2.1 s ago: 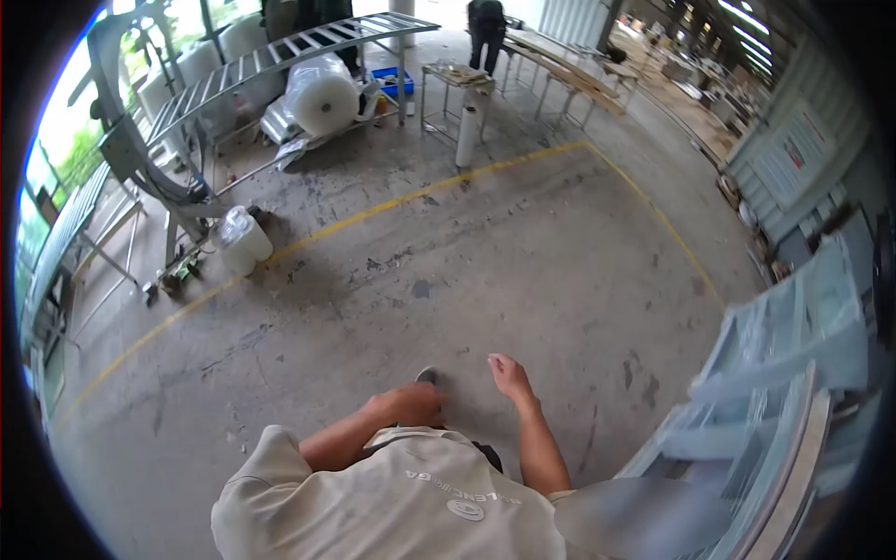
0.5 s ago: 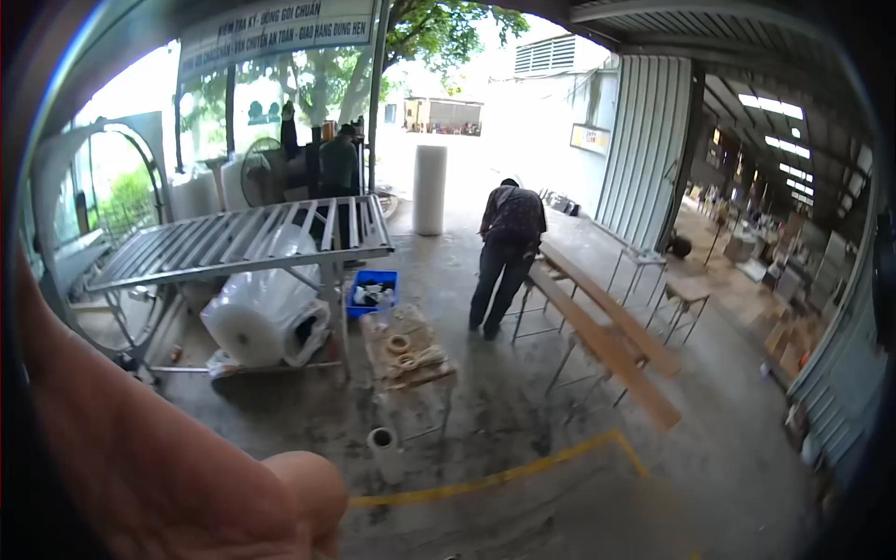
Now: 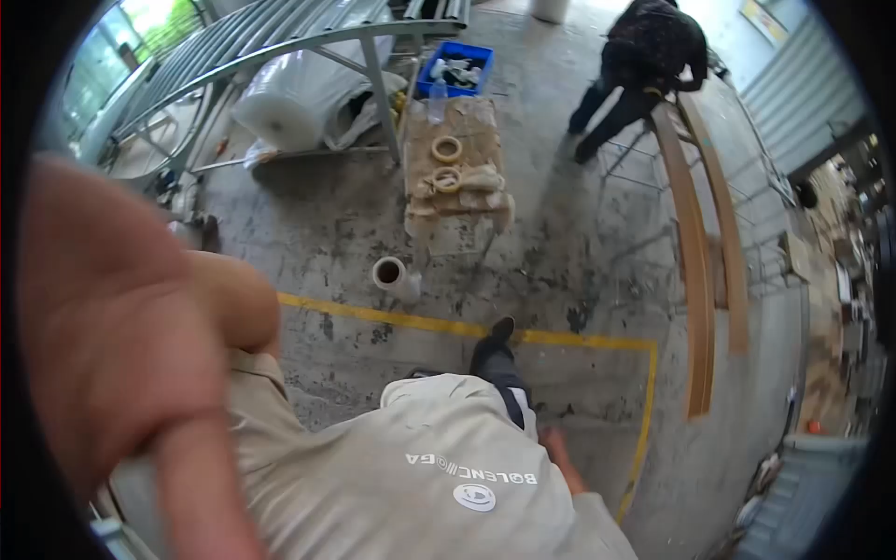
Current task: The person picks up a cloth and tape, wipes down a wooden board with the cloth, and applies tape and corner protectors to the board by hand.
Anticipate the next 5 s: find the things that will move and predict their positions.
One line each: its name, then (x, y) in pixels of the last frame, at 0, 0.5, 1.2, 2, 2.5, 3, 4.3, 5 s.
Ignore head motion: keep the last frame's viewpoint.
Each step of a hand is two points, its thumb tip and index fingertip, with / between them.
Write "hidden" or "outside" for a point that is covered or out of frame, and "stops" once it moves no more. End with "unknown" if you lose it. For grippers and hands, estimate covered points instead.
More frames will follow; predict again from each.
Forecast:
off-white cloth: (477, 179) (477, 179) (550, 144) (663, 450) (683, 485) (716, 507) (787, 375) (793, 285)
roll of masking tape: (445, 181) (445, 181) (475, 146) (689, 414) (710, 460) (740, 437) (762, 361) (748, 337)
left hand: (165, 405)/(68, 350) (457, 204)/(457, 187) (469, 143)/(474, 148) (690, 436)/(684, 433) (708, 479)/(699, 471) (743, 450)/(736, 449) (770, 369)/(762, 364) (754, 329)/(746, 336)
right hand: (535, 430)/(543, 426) (505, 179)/(508, 164) (571, 159)/(567, 156) (641, 518)/(643, 486) (677, 502)/(669, 496) (730, 511)/(725, 499) (791, 380)/(787, 371) (799, 281)/(794, 280)

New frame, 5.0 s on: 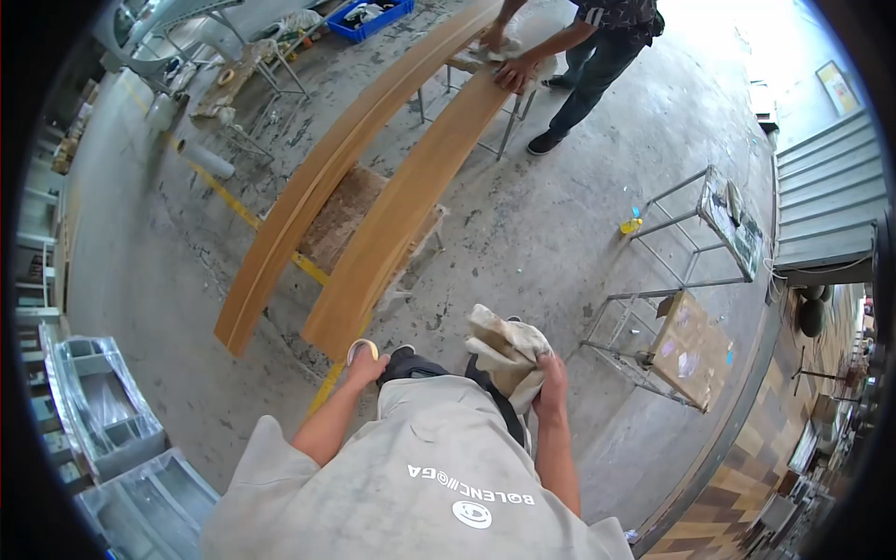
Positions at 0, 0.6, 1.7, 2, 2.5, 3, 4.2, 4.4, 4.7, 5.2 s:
off-white cloth: (508, 350) (571, 304) (635, 305) (637, 304) (636, 316) (631, 318) (340, 312) (323, 331) (354, 268) (323, 329)
roll of masking tape: (363, 354) (423, 371) (440, 328) (444, 339) (433, 349) (439, 344) (397, 422) stops
left hand: (391, 359)/(374, 357) (450, 363)/(430, 365) (471, 327)/(450, 327) (474, 335)/(454, 336) (462, 345)/(444, 346) (465, 341)/(455, 351) (412, 415)/(395, 415) (408, 410)/(397, 408) (403, 407)/(392, 409) (404, 403)/(401, 409)
right hand: (543, 359)/(534, 348) (606, 284)/(582, 282) (670, 297)/(651, 284) (670, 294)/(651, 283) (673, 303)/(652, 293) (666, 307)/(648, 295) (348, 340)/(335, 321) (336, 356)/(316, 341) (349, 282)/(343, 260) (323, 362)/(308, 340)

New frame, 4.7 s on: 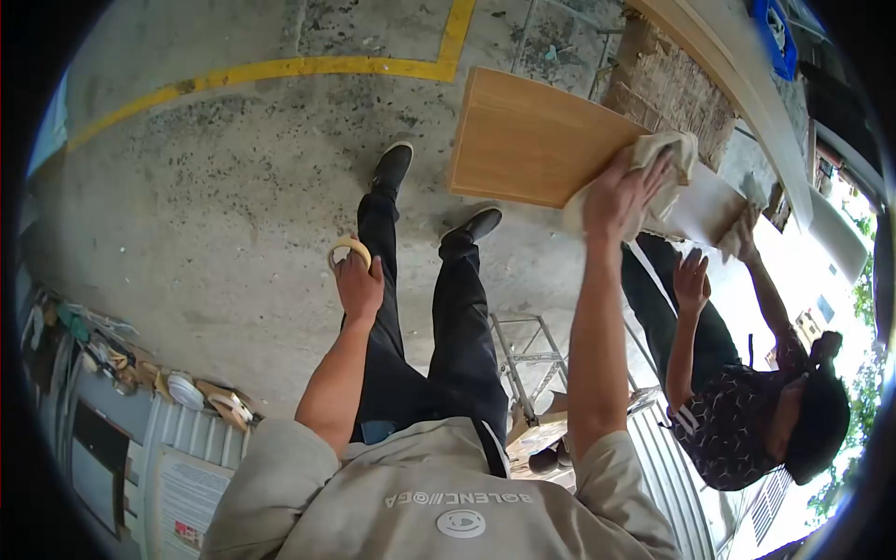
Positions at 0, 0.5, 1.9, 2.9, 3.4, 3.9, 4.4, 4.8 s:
off-white cloth: (647, 178) (510, 126) (541, 138) (550, 126) (701, 218) (682, 213) (531, 387) (686, 278)
right hand: (612, 156)/(650, 143) (433, 164)/(478, 108) (481, 179)/(524, 129) (460, 145)/(518, 94) (683, 187)/(712, 198) (683, 226)/(694, 216) (635, 403)/(615, 341) (601, 378)/(633, 323)

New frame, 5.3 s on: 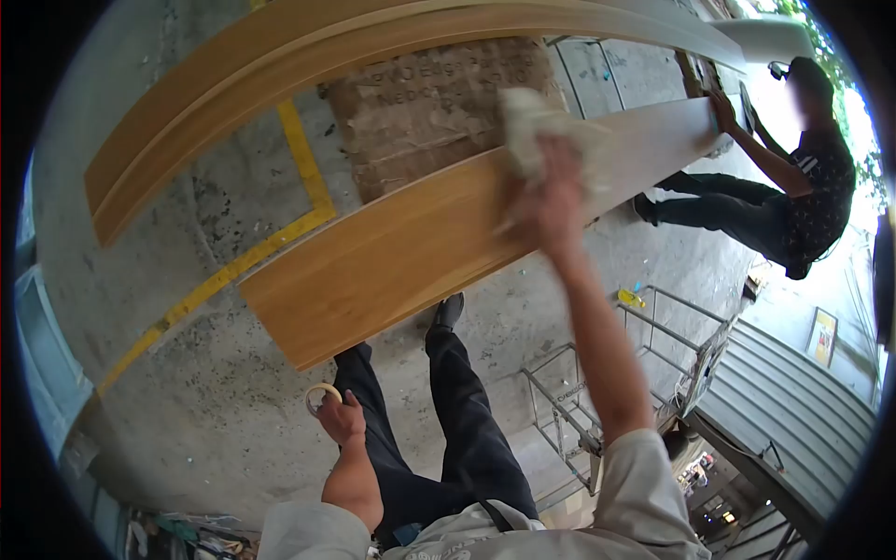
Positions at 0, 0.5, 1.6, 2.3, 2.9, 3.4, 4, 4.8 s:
off-white cloth: (550, 147) (402, 219) (407, 240) (328, 250) (480, 178) (650, 143) (645, 141) (618, 166)
roll of masking tape: (323, 400) (279, 426) (213, 277) (210, 274) (197, 287) (271, 187) (277, 181) (282, 187)
left hand: (347, 396)/(329, 391) (293, 406)/(266, 403) (230, 249)/(205, 248) (231, 251)/(208, 246) (218, 256)/(185, 255) (306, 152)/(246, 147) (319, 151)/(261, 145) (330, 156)/(298, 168)
right hand: (529, 186)/(537, 142) (391, 287)/(391, 226) (388, 305)/(392, 252) (281, 307)/(297, 253) (431, 230)/(456, 167) (615, 149)/(645, 131) (606, 150)/(634, 131) (569, 160)/(607, 158)

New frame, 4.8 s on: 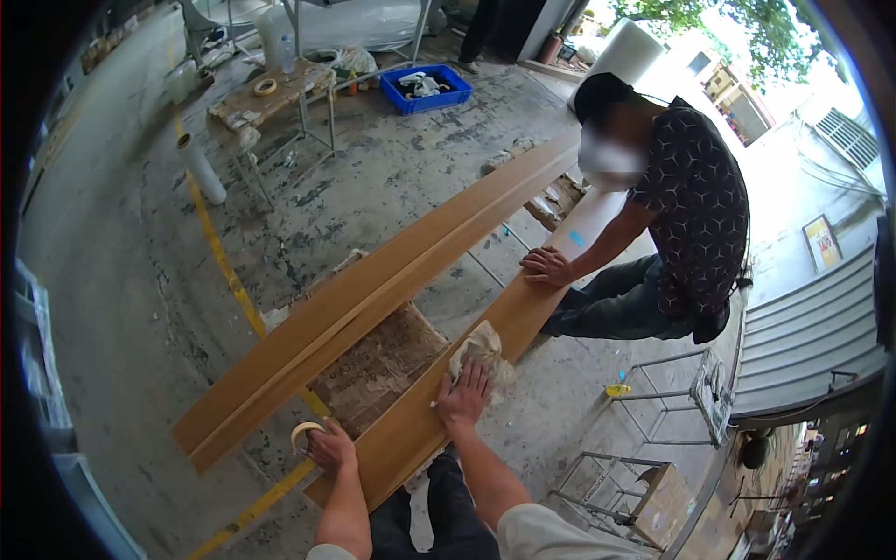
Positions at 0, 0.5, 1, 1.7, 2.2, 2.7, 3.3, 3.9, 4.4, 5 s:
off-white cloth: (480, 361) (461, 383) (460, 385) (460, 384) (460, 384) (461, 381) (459, 382) (537, 525) (501, 479) (512, 449)
roll of masking tape: (308, 440) (309, 438) (310, 439) (311, 438) (311, 438) (310, 438) (285, 441) outside (291, 536) (303, 511)
left hand: (326, 420)/(312, 428) (328, 420)/(321, 434) (327, 420)/(320, 434) (327, 420)/(322, 435) (327, 419)/(321, 434) (328, 419)/(320, 435) (303, 430)/(277, 424) outside (307, 527)/(282, 522) (321, 501)/(302, 499)
right hand: (447, 377)/(472, 360) (425, 403)/(451, 386) (424, 404)/(450, 387) (423, 403)/(449, 386) (424, 403)/(449, 386) (424, 402)/(450, 385) (447, 409)/(457, 391) (548, 514)/(549, 510) (525, 464)/(526, 457) (520, 429)/(510, 421)

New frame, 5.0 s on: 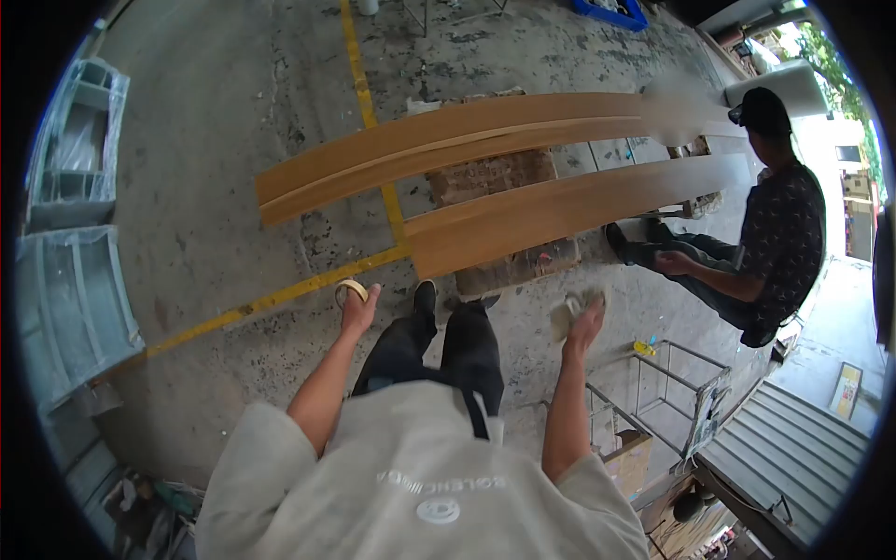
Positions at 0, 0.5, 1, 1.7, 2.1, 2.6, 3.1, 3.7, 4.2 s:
off-white cloth: (575, 315) (502, 210) (581, 194) (607, 198) (637, 183) (589, 201) (590, 196) (434, 241) (414, 242)
roll of masking tape: (351, 294) (380, 278) (361, 281) (486, 200) (492, 201) (493, 198) (439, 308) (474, 390) (457, 394)
left hand: (378, 288)/(356, 283) (375, 262)/(382, 264) (363, 268)/(353, 268) (504, 196)/(479, 175) (508, 188)/(481, 177) (510, 187)/(489, 175) (457, 284)/(418, 297) (481, 367)/(458, 385) (462, 374)/(441, 388)
right hand: (592, 299)/(585, 290) (490, 236)/(494, 220) (537, 210)/(544, 202) (594, 204)/(600, 191) (618, 186)/(624, 175) (584, 225)/(585, 202) (592, 223)/(590, 216) (449, 270)/(443, 266) (421, 269)/(406, 241)

